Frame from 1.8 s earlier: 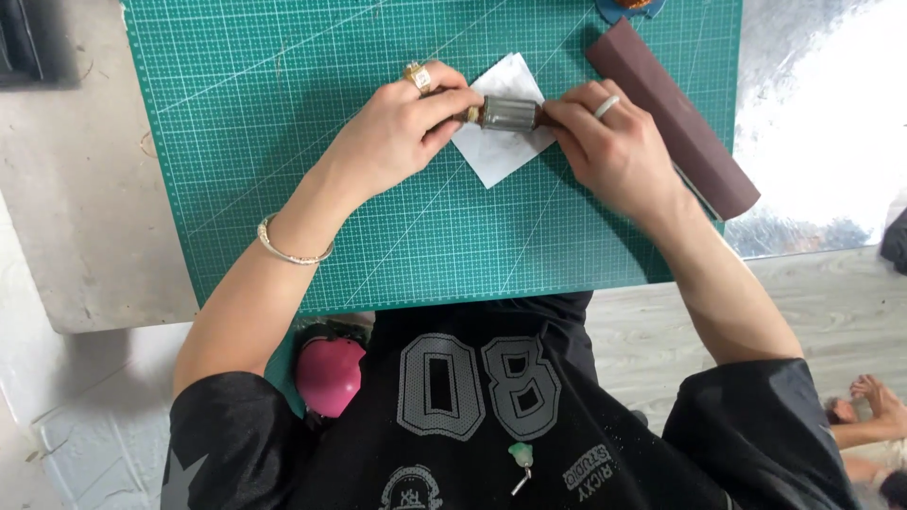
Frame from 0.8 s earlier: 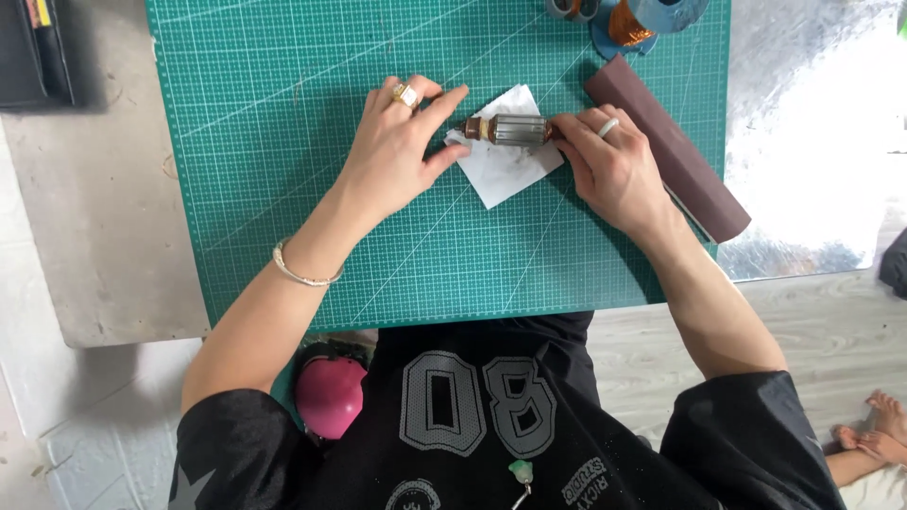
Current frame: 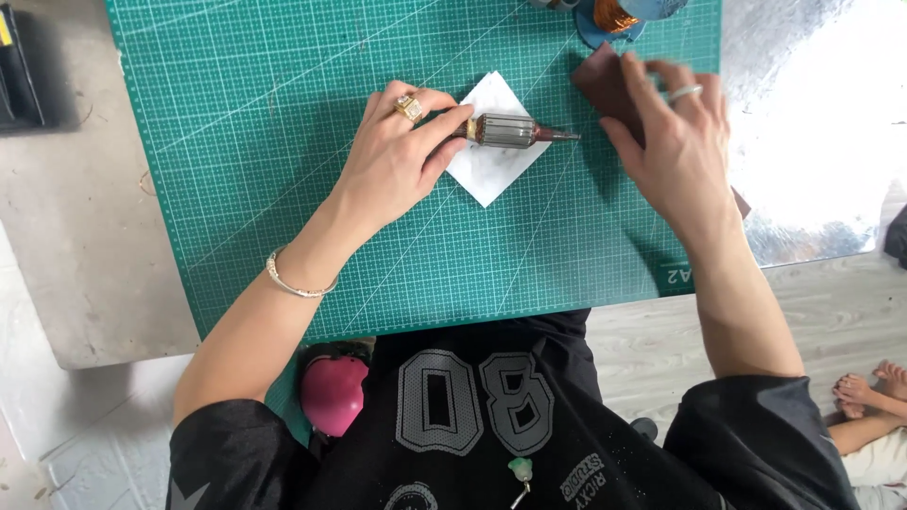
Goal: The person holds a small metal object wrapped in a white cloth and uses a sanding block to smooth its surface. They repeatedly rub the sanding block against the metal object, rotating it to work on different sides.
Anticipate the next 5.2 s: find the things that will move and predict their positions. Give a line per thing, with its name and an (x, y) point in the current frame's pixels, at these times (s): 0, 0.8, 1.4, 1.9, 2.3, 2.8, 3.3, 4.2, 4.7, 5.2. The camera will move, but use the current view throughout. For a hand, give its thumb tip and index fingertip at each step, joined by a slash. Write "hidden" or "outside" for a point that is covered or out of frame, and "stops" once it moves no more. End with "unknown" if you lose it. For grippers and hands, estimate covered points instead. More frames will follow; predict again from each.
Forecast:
small metal motor armature: (506, 132) (489, 129) (492, 129) (479, 127) (479, 122) (494, 123) (478, 121) (496, 116) (503, 120) (505, 119)
folded brown sandpaper: (660, 135) (610, 143) (611, 131) (580, 126) (577, 118) (606, 123) (581, 120) (579, 125) (610, 128) (637, 127)
right hand: (607, 119)/(630, 53) (523, 151)/(514, 108) (533, 152)/(515, 118) (517, 143)/(493, 118) (513, 140)/(488, 119) (541, 144)/(518, 118) (517, 140)/(489, 116) (515, 140)/(488, 121) (530, 146)/(511, 120) (559, 140)/(571, 75)

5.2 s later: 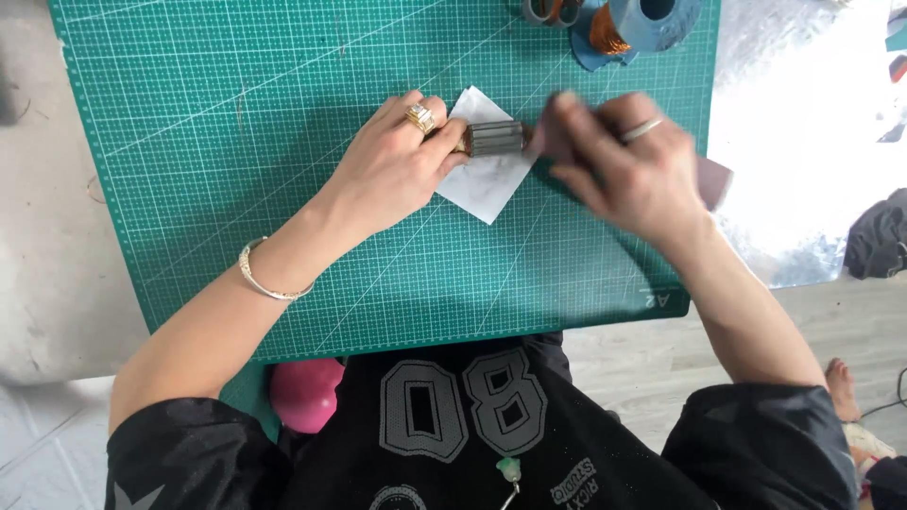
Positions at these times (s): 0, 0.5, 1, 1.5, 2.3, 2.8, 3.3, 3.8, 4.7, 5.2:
small metal motor armature: (496, 137) (503, 153) (495, 150) (495, 153) (494, 145) (484, 141) (477, 136) (477, 136) (492, 137) (487, 133)
folded brown sandpaper: (632, 156) (668, 181) (669, 178) (669, 178) (679, 176) (626, 162) (601, 146) (597, 135) (616, 140) (589, 142)
left hand: (463, 151)/(453, 129) (468, 152)/(466, 134) (438, 155)/(462, 132) (441, 160)/(463, 130) (456, 156)/(465, 123) stops
right hand: (552, 164)/(568, 99) (577, 155)/(574, 125) (539, 158)/(533, 138) (538, 162)/(533, 146) (614, 143)/(617, 90) (521, 170)/(506, 139) (527, 167)/(501, 138) (518, 172)/(495, 135) (548, 167)/(516, 141) (515, 173)/(488, 146)

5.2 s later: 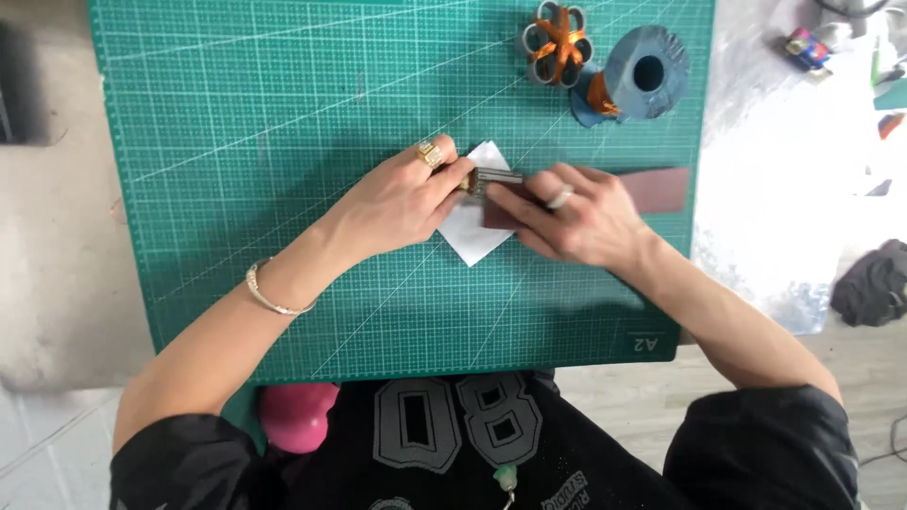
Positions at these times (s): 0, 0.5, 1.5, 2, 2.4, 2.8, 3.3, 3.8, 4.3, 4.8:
small metal motor armature: (493, 178) (501, 189) (492, 193) (487, 190) (485, 191) (482, 190) (478, 189) (498, 193) stops
folded brown sandpaper: (587, 197) (636, 234) (606, 237) (610, 231) (611, 235) (606, 243) (589, 209) (728, 218) (611, 217) (602, 223)
right hand: (518, 219)/(493, 192) (578, 229)/(559, 193) (519, 197)/(539, 196) (496, 186)/(516, 188) (503, 182)/(526, 194) (511, 170)/(529, 207) (489, 174)/(516, 194) (737, 193)/(749, 156) (690, 215)/(730, 173) (555, 226)/(520, 217)

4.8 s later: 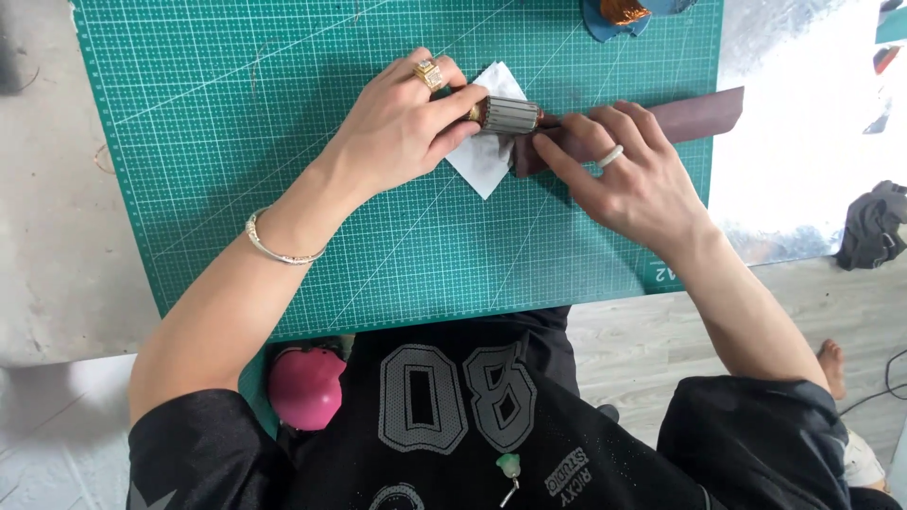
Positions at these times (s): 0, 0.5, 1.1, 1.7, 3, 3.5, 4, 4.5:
small metal motor armature: (510, 116) (510, 117) (509, 117) (496, 117) (489, 115) stops
folded brown sandpaper: (631, 130) (623, 194) (627, 149) (628, 129) (628, 137) (635, 118) (639, 113) (643, 110)
left hand: (475, 122)/(478, 89) (472, 122)/(475, 94) (474, 118)/(478, 94) (471, 126)/(472, 100) (472, 124)/(463, 110) (468, 124)/(465, 106) (478, 128)/(468, 107) (477, 127)/(470, 99)
right hand: (576, 147)/(541, 136) (546, 192)/(562, 154) (567, 144)/(588, 126) (521, 103)/(524, 95) (489, 108)/(506, 124) (495, 100)/(512, 115) (494, 103)/(515, 120) (493, 95)/(520, 126)

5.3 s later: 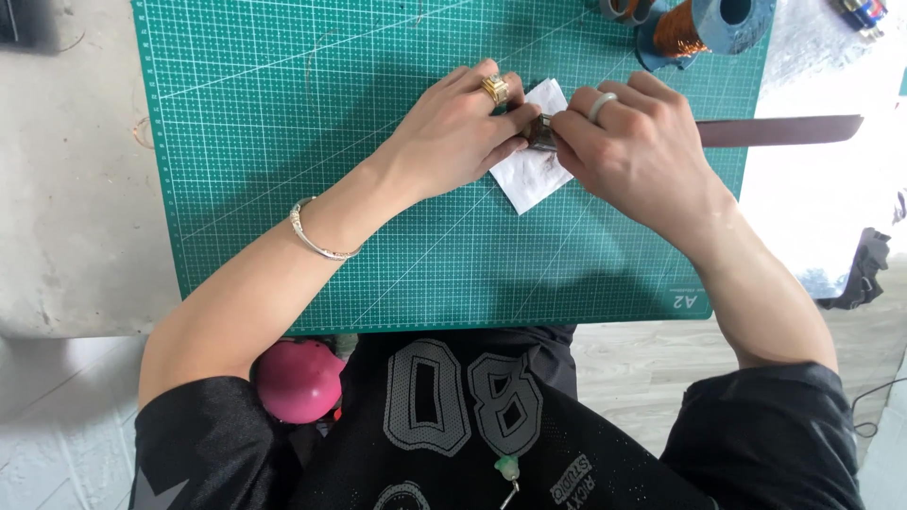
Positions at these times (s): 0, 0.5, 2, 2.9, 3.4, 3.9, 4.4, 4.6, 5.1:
small metal motor armature: (544, 133) (563, 136) (534, 135) stops
folded brown sandpaper: (707, 133) (690, 138) (710, 143) (690, 158) (702, 157) stops
right hand: (559, 111)/(581, 139) (600, 104)/(608, 102) (557, 134)/(575, 147) (561, 132)/(584, 148) (563, 126)/(586, 154) (585, 109)/(587, 157) (562, 122)/(585, 140) (557, 120)/(584, 141) (566, 122)/(586, 148)

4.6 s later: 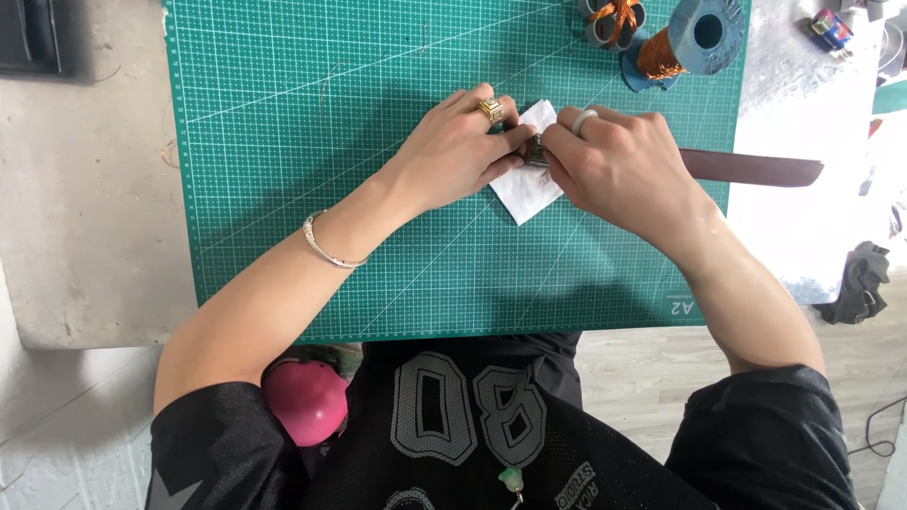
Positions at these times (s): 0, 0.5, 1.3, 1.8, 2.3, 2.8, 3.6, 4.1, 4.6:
right hand: (551, 135)/(576, 154) (559, 138)/(579, 160) (560, 145)/(562, 168) (560, 135)/(560, 162) (558, 140)/(563, 162) (546, 139)/(561, 162) (563, 141)/(580, 159) stops

